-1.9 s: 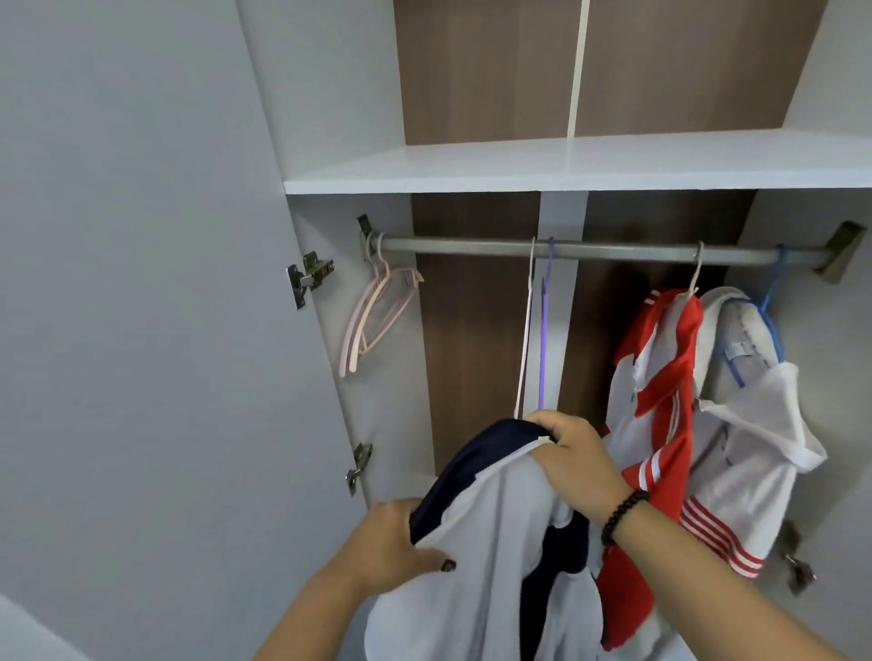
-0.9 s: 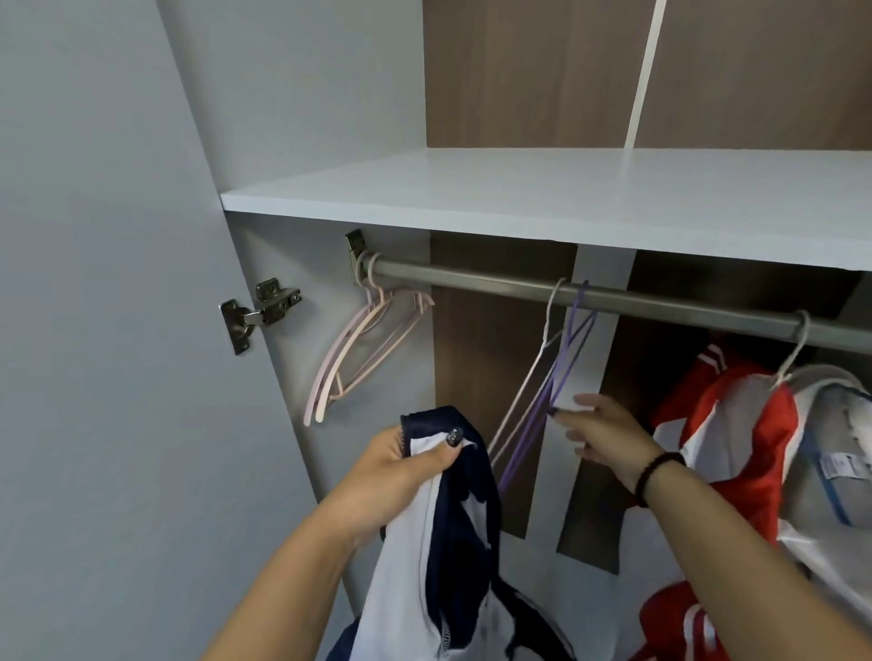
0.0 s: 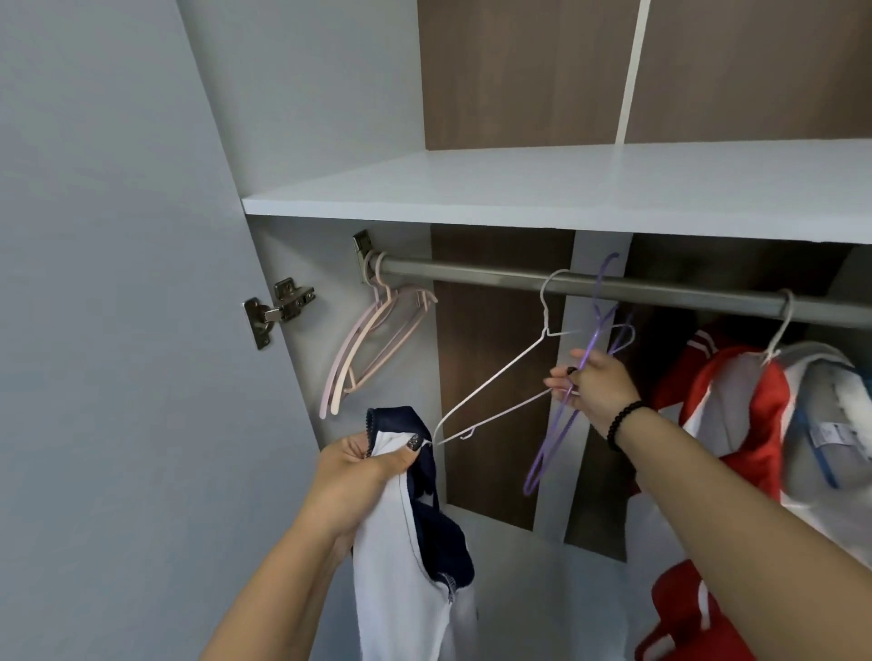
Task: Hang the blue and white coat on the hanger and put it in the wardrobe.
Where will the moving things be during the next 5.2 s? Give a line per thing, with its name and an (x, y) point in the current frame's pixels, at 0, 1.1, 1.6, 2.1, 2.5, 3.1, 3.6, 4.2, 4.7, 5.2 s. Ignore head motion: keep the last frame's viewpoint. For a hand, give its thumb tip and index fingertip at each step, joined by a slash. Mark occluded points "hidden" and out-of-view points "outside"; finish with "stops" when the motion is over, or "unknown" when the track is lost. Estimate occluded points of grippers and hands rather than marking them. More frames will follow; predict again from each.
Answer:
navy and white zip jacket: (413, 552) outside outside hidden hidden hidden hidden hidden hidden hidden
purple hanger: (579, 379) outside hidden hidden hidden hidden hidden hidden hidden hidden
left hand: (416, 455)/(407, 463) outside outside unknown
right hand: (571, 377)/(571, 354) outside unknown

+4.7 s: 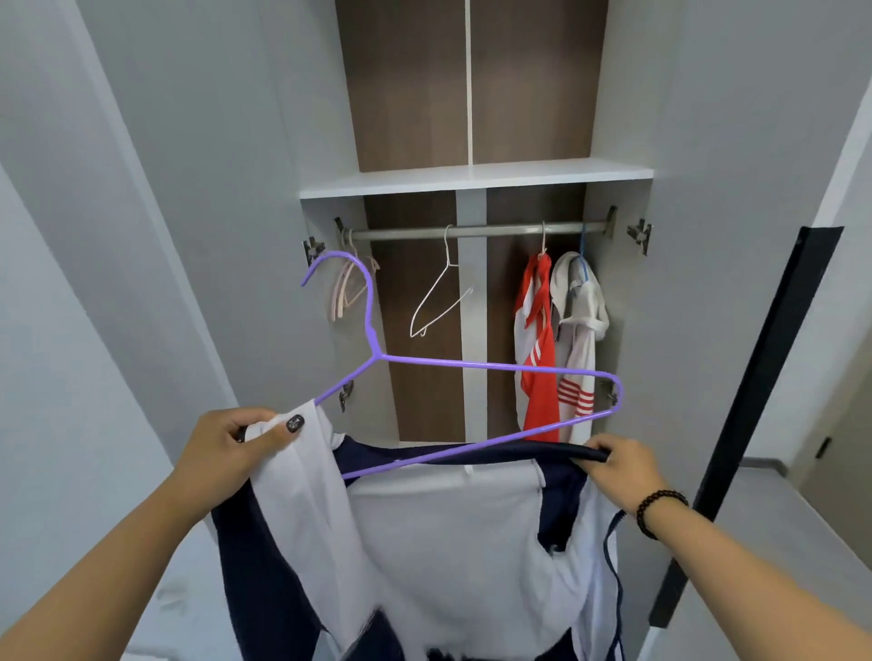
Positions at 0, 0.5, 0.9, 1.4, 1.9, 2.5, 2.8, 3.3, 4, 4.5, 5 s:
navy and white zip jacket: (429, 559) (392, 530) (379, 528) (364, 521) (349, 515) (487, 433) (527, 395) (522, 341) (498, 306) (496, 313) (496, 314)
purple hanger: (392, 393) (407, 446) (428, 424) (406, 407) (409, 424) (508, 369) (517, 341) (520, 286) (512, 263) stops
left hand: (297, 423)/(298, 433) (306, 438)/(307, 442) (337, 435)/(332, 439) (305, 421)/(297, 418) (349, 401)/(365, 398) (457, 384)/(414, 351) (488, 366)/(444, 343) (498, 320)/(504, 301) (493, 297)/(497, 296) (484, 312)/(481, 310) (484, 303)/(481, 308)
right hand: (576, 461)/(587, 473) (535, 421)/(572, 430) (470, 386)/(472, 409) (432, 419)/(454, 379) (422, 442)/(433, 450) (522, 387)/(534, 393) (526, 351)/(537, 359) (530, 290)/(534, 300) (512, 265)/(513, 270) (513, 282)/(517, 281) (498, 319)/(504, 305)

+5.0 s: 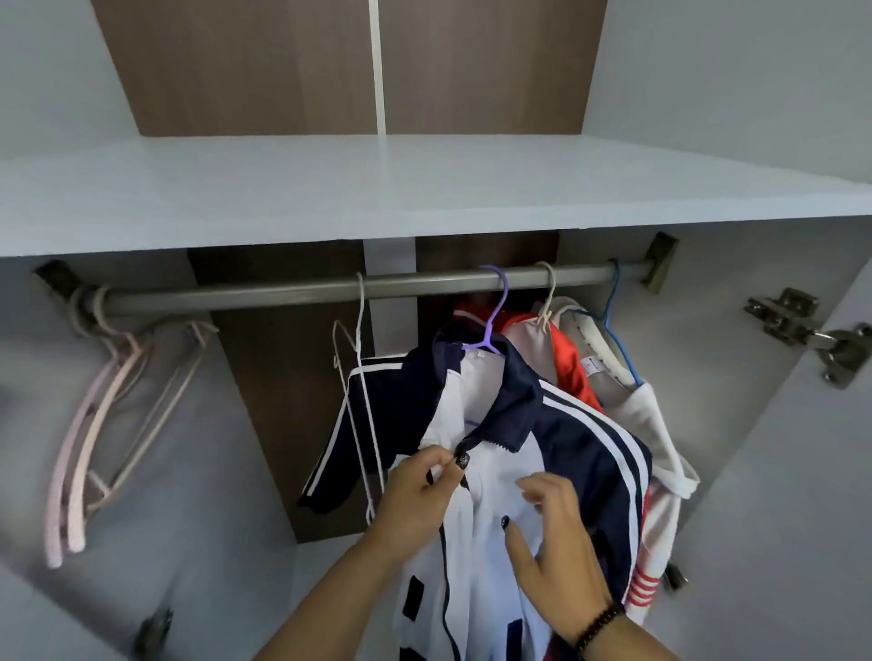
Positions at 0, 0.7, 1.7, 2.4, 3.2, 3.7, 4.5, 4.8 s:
navy and white zip jacket: (490, 497) (550, 551) (556, 530) (537, 559) (535, 597) outside outside outside
left hand: (458, 463)/(457, 484) (481, 525)/(491, 511) (474, 489)/(444, 440) (450, 651)/(456, 626) outside outside outside outside
right hand: (502, 519)/(510, 482) (513, 502)/(544, 541) (486, 534)/(496, 559) (493, 595)/(495, 566) outside outside outside outside

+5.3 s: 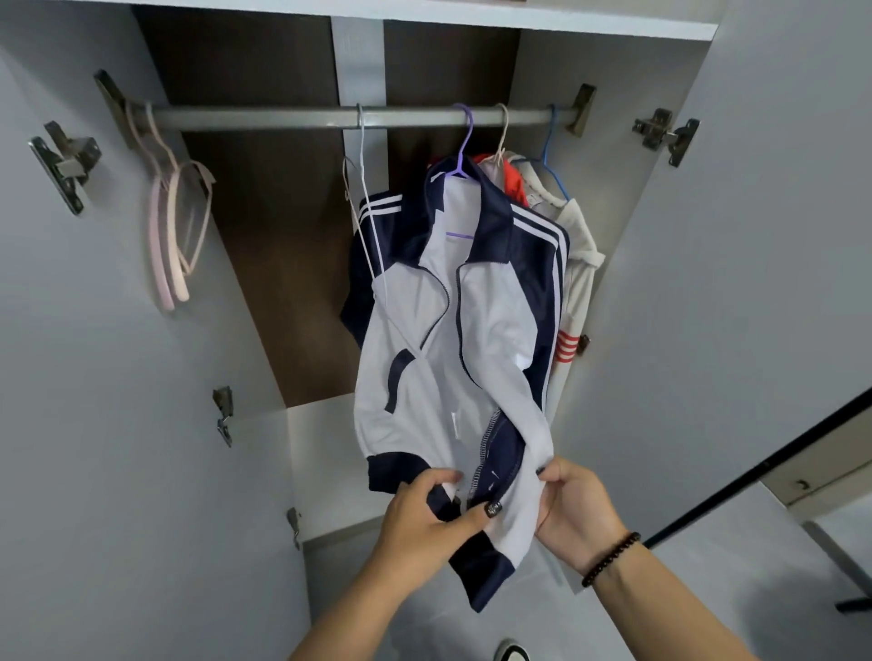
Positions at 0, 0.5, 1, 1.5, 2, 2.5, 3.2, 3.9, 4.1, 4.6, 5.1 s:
navy and white zip jacket: (463, 361) (479, 363) (492, 363) (495, 353) (492, 332) (480, 337) (498, 335) (484, 329) (485, 331) (477, 335) (474, 335)
left hand: (494, 509)/(471, 479) (464, 492)/(469, 509) (478, 481)/(489, 474) (537, 500)/(515, 524) (514, 443)/(509, 470) (465, 498)/(485, 489) (515, 469)/(503, 428) (499, 485)/(498, 440) (495, 494)/(497, 448) (483, 500)/(480, 453) (466, 485)/(473, 450)
right hand: (532, 481)/(500, 451) (541, 466)/(522, 474) (554, 482)/(540, 470) (548, 468)/(533, 458) (511, 488)/(491, 510) (508, 517)/(512, 517) (531, 495)/(528, 470) (519, 495)/(515, 478) (513, 498)/(511, 482) (498, 495)/(494, 482) (486, 504)/(481, 494)

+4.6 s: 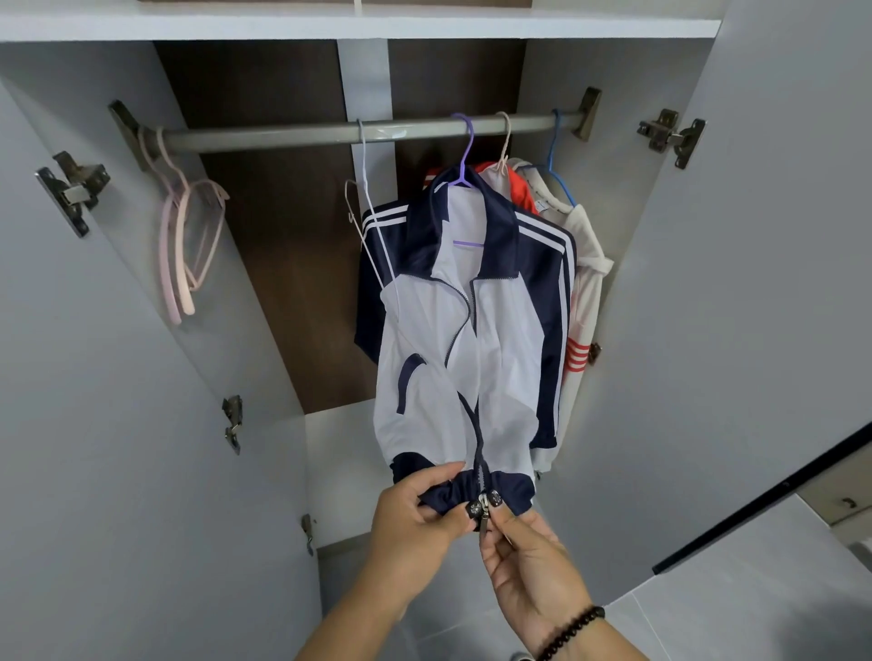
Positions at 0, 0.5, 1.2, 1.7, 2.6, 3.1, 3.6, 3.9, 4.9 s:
navy and white zip jacket: (466, 348) (461, 348) (459, 346) (459, 349) (422, 365) (437, 349) (443, 304) (458, 283) (468, 272)
left hand: (470, 517)/(468, 469) (452, 501)/(459, 465) (457, 517)/(459, 479) (450, 527)/(451, 469) (325, 566)/(317, 532) (399, 480)/(387, 490) (370, 442)/(362, 439) (433, 350)/(429, 345) (442, 345)/(431, 349)
right hand: (484, 512)/(481, 498) (470, 522)/(466, 512) (471, 518)/(471, 510) (475, 532)/(472, 551) (398, 494)/(401, 496) (409, 449)/(413, 456) (426, 360)/(428, 359) (438, 338)/(445, 335) (461, 277)/(463, 278)

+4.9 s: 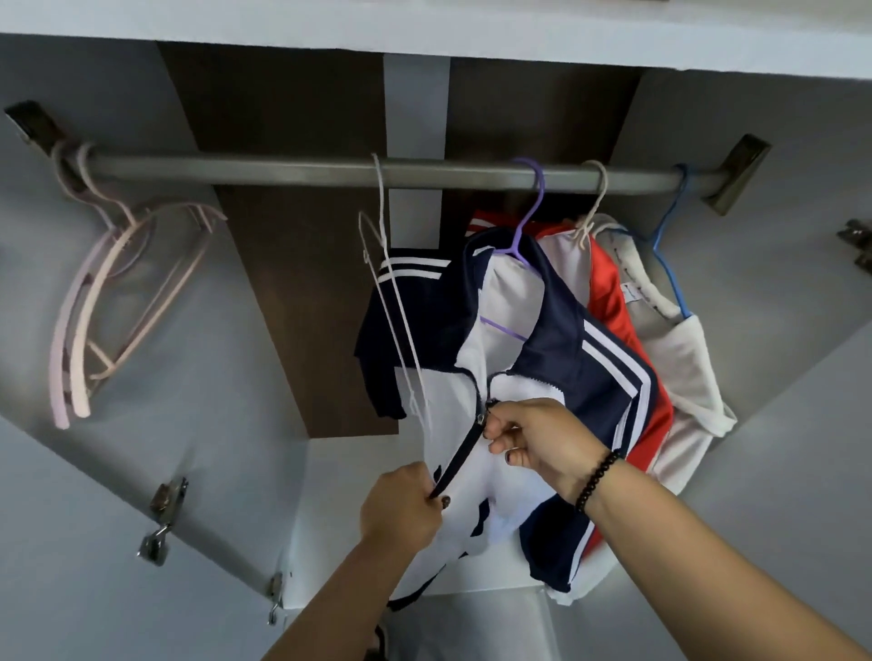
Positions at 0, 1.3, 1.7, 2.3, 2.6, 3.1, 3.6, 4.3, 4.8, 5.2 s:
navy and white zip jacket: (501, 402) (500, 383) (500, 400) (545, 412) (569, 412) (557, 409) (544, 404) stops
purple hanger: (512, 256) (512, 256) (513, 257) (614, 247) (620, 250) (632, 237) (632, 237) (632, 237) (632, 237) hidden
left hand: (447, 485)/(429, 494) (510, 260)/(513, 259) (525, 273)/(525, 273) (554, 288)/(565, 276) (546, 309)/(558, 297) (521, 374)/(526, 358) (497, 498)/(495, 459) outside unknown
right hand: (488, 416)/(488, 429) (520, 306)/(536, 289) (521, 325)/(529, 335) (628, 322)/(629, 327) (642, 331)/(642, 338) (569, 391)/(565, 338) (550, 501)/(564, 438) outside unknown

